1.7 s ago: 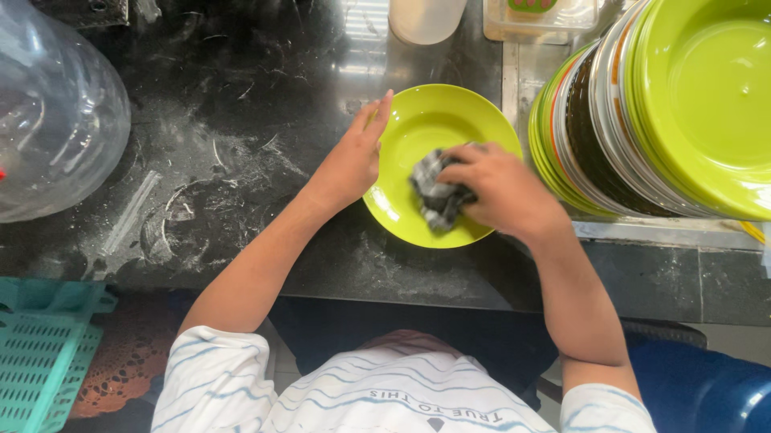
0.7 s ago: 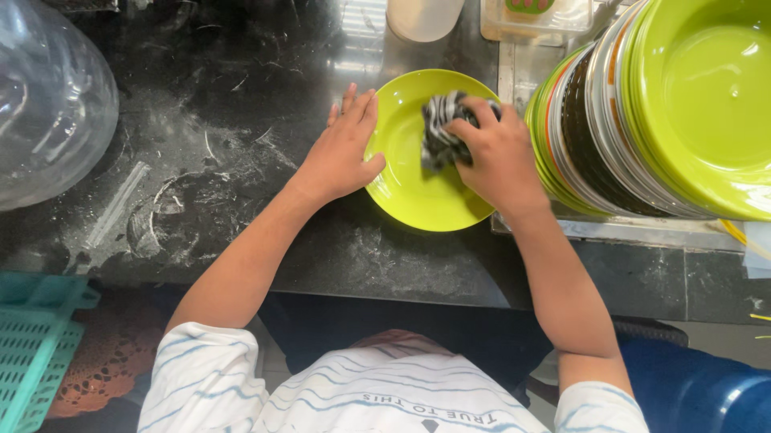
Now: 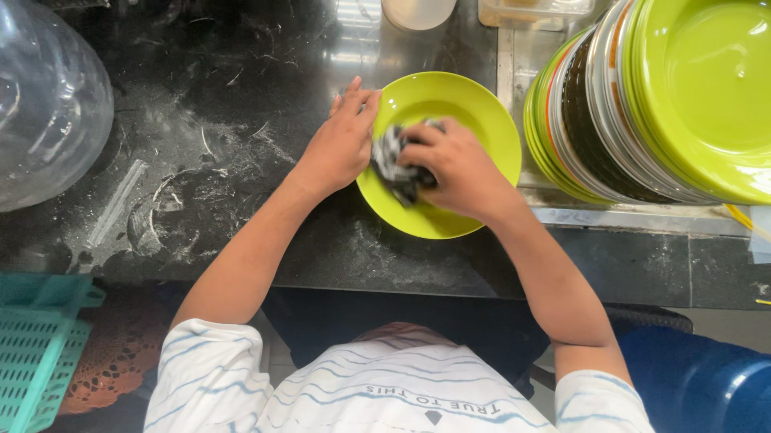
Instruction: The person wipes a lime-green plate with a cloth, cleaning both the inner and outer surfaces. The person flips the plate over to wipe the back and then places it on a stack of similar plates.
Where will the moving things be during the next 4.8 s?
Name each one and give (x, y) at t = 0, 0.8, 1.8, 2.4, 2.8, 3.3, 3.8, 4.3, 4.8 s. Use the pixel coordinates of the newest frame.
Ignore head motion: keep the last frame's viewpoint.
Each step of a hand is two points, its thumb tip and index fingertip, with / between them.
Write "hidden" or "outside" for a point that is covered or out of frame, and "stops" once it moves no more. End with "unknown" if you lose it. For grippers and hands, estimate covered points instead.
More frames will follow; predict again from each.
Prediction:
black and white striped cloth: (404, 161) (434, 114) (419, 118) (401, 155) (409, 132) (400, 137) (393, 133) (411, 143) (419, 156)
left hand: (366, 134)/(379, 95) (366, 132)/(377, 94) (377, 133)/(378, 95) (369, 129)/(363, 93) (376, 132)/(363, 101) (376, 130)/(363, 95) (370, 124)/(369, 93) (368, 123)/(366, 93) (366, 124)/(361, 101)
right hand: (426, 191)/(408, 166) (448, 146)/(432, 112) (431, 148)/(421, 114) (427, 191)/(402, 164) (431, 164)/(411, 134) (423, 173)/(403, 144) (416, 173)/(396, 141) (435, 174)/(413, 146) (446, 187)/(425, 162)

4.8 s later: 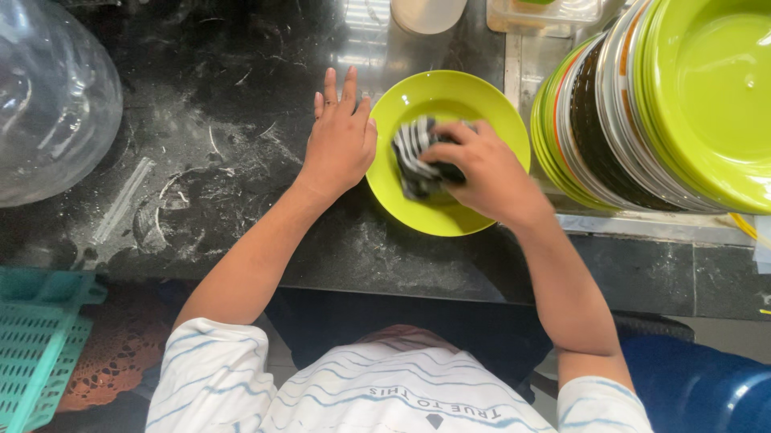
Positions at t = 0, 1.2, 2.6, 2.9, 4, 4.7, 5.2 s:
black and white striped cloth: (424, 156) (461, 120) (458, 144) (420, 178) (456, 154) (406, 153) (402, 159)
right hand: (451, 188)/(430, 162) (483, 150)/(466, 118) (479, 168)/(460, 141) (434, 210)/(434, 183) (464, 179)/(455, 155) (420, 186)/(413, 167) (423, 192)/(411, 177)

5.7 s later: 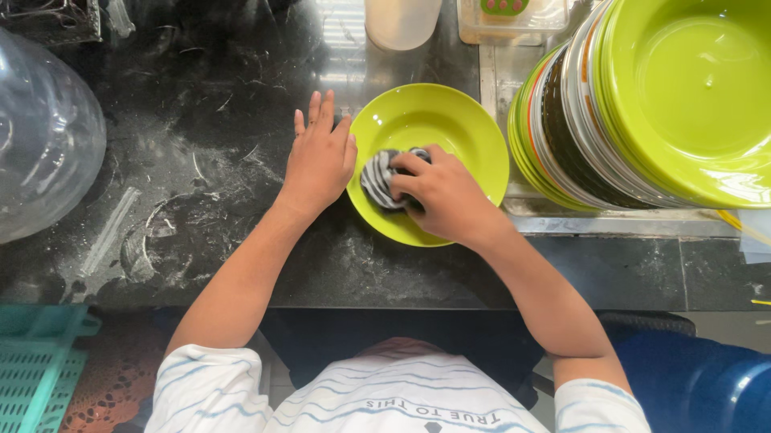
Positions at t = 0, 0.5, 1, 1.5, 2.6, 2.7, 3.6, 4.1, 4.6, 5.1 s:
black and white striped cloth: (392, 178) (406, 185) (418, 184) (422, 178) (422, 137) (391, 162) (390, 156) (389, 161) (388, 175) (388, 190)
right hand: (415, 206)/(405, 196) (432, 215)/(421, 200) (438, 214)/(430, 197) (443, 204)/(432, 188) (428, 167)/(425, 152) (407, 194)/(401, 179) (410, 190)/(397, 171) (409, 194)/(395, 180) (415, 209)/(401, 196) (423, 228)/(400, 211)

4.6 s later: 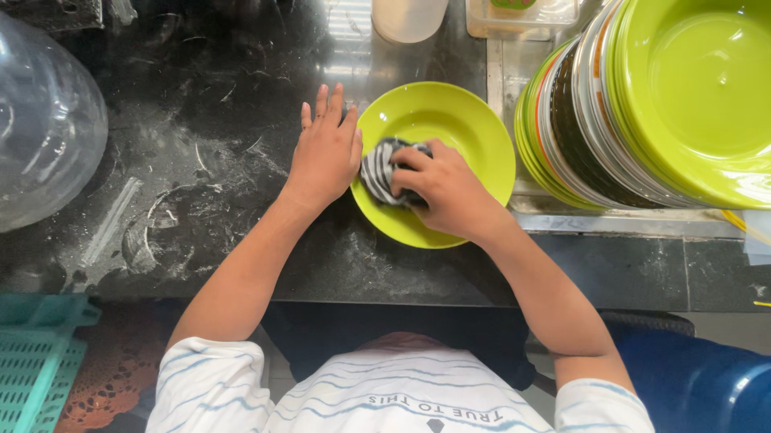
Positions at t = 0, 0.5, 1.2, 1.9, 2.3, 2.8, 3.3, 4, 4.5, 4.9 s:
lime-green plate: (432, 165) (430, 174) (433, 161) (433, 157) (430, 165) (429, 161) (412, 172) (392, 154) (400, 156) (409, 151)
black and white striped cloth: (392, 171) (392, 185) (440, 136) (402, 128) (436, 122) (446, 138) (443, 169) (514, 120) (406, 146) (395, 169)
left hand: (357, 135)/(352, 109) (359, 136)/(357, 110) (361, 135)/(359, 109) (359, 133)/(357, 111) (358, 134)/(357, 122) (358, 133)/(354, 126) (351, 122)/(349, 119) (377, 204)/(374, 203) (371, 229)/(369, 225) (400, 220)/(407, 134)
right hand: (419, 205)/(405, 192) (426, 224)/(404, 207) (458, 162)/(444, 136) (427, 162)/(404, 132) (457, 159)/(437, 128) (468, 170)/(447, 148) (464, 206)/(460, 186) (506, 160)/(547, 149) (422, 156)/(425, 122) (407, 150)/(405, 132)

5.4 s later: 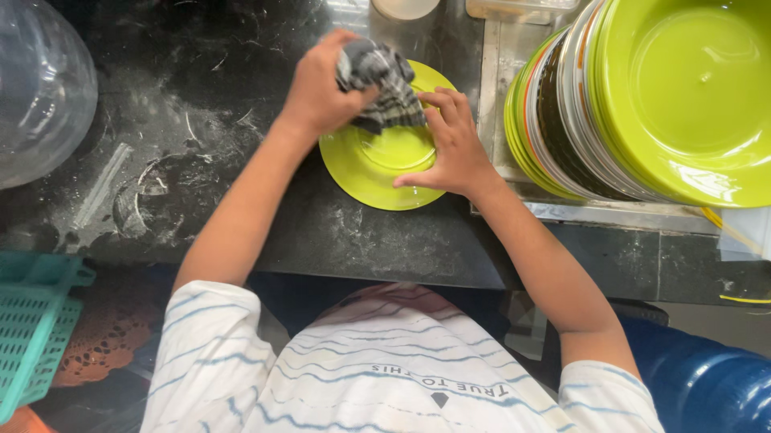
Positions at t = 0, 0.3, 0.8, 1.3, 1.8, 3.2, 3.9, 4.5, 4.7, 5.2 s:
black and white striped cloth: (378, 85) (382, 122) (369, 134) (367, 142) (388, 147) (387, 139) (388, 158) (369, 123) (378, 125) (405, 138)
left hand: (381, 91)/(368, 46) (374, 149)/(401, 94) (361, 167)/(373, 145) (367, 180)/(360, 158) (395, 191)/(419, 144) (386, 192)/(391, 140) (381, 193)/(385, 160) (377, 157)/(396, 95) (380, 152)/(380, 66) (391, 171)/(409, 127)
right hand: (396, 184)/(419, 110) (400, 190)/(434, 85) (405, 189)/(432, 89) (404, 187)/(431, 89) (408, 182)/(431, 89) (406, 186)/(432, 91) (412, 187)/(431, 90) stops

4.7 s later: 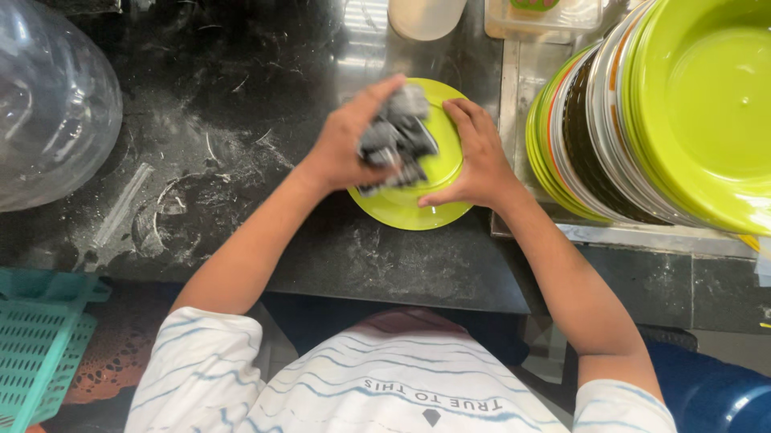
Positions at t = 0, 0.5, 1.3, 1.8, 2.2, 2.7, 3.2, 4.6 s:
black and white striped cloth: (394, 138) (420, 151) (413, 143) (418, 165) (416, 155) (428, 177) (390, 142) (367, 129)
left hand: (395, 165)/(396, 81) (406, 183)/(425, 140) (415, 200)/(418, 137) (416, 195)/(420, 149) (409, 183)/(412, 141) (412, 204)/(428, 154) (384, 174)/(391, 130) (378, 162)/(377, 114)
right hand: (423, 202)/(448, 106) (426, 202)/(448, 103) (425, 204)/(448, 103) (421, 195)/(447, 101) (419, 203)/(447, 102) (428, 178)/(445, 102) (420, 205)/(447, 104) (417, 203)/(445, 105)

